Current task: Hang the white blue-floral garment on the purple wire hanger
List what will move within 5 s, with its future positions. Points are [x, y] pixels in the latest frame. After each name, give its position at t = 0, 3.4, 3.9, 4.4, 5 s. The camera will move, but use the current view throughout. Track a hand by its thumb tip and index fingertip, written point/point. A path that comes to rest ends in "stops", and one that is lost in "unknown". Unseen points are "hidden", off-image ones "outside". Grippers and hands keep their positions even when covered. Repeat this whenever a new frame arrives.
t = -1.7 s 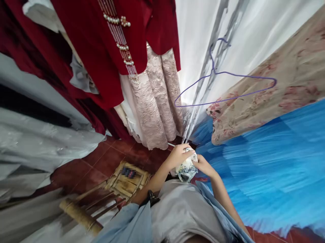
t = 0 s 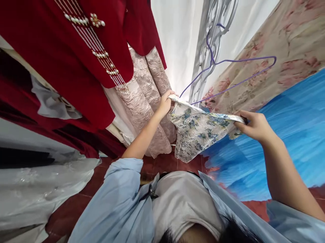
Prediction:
white blue-floral garment: [199, 131] hidden [174, 138] [193, 130] [198, 113]
purple wire hanger: [218, 74] hidden hidden [233, 64] [233, 64]
right hand: [235, 124]/[235, 124] [232, 158]/[204, 144] [228, 105]/[222, 103] [248, 81]/[243, 90] [239, 100]/[238, 97]

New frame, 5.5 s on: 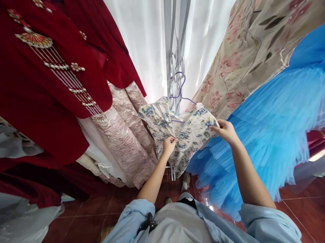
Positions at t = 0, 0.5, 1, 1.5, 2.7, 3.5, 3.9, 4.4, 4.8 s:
white blue-floral garment: [179, 136] [177, 138] [176, 137] [180, 135] [176, 132] [176, 134] [174, 136] [182, 146] [192, 157]
left hand: [177, 139]/[177, 141] [185, 149]/[184, 153] [185, 127]/[184, 133] [188, 103]/[188, 108] [184, 95]/[186, 98] [156, 110]/[160, 101] unknown
right hand: [208, 127]/[210, 126] [180, 156]/[180, 155] [178, 152]/[176, 155] [181, 151]/[180, 156] [179, 120]/[180, 126] [179, 113]/[191, 100] [191, 105]/[189, 100] [194, 117]/[192, 119] [205, 144]/[198, 147]

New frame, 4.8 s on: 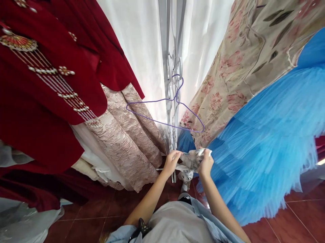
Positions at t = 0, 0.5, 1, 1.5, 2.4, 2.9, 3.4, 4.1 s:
white blue-floral garment: [192, 162] [170, 184] [155, 166] [140, 157] [174, 141] [180, 130] [178, 133] [176, 135]
left hand: [181, 153]/[182, 154] [171, 169]/[172, 171] [131, 146]/[132, 148] [115, 113]/[121, 114] [152, 106]/[145, 114] [152, 108]/[144, 116] [151, 108]/[147, 114] [153, 106]/[151, 113]
right hand: [205, 149]/[198, 151] [176, 173]/[173, 162] [175, 169]/[175, 168] [159, 166]/[161, 163] [211, 129]/[215, 129] unknown

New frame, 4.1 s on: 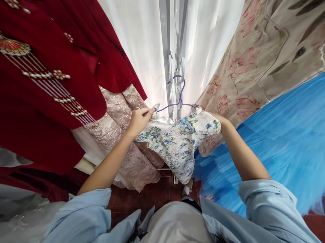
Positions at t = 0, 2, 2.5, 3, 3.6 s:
white blue-floral garment: [178, 142] [175, 154] [174, 154] [172, 154] [182, 151]
right hand: [198, 113]/[196, 111] [205, 170]/[202, 170] [197, 175]/[196, 172] [188, 163]/[187, 162] [184, 178]/[184, 172]

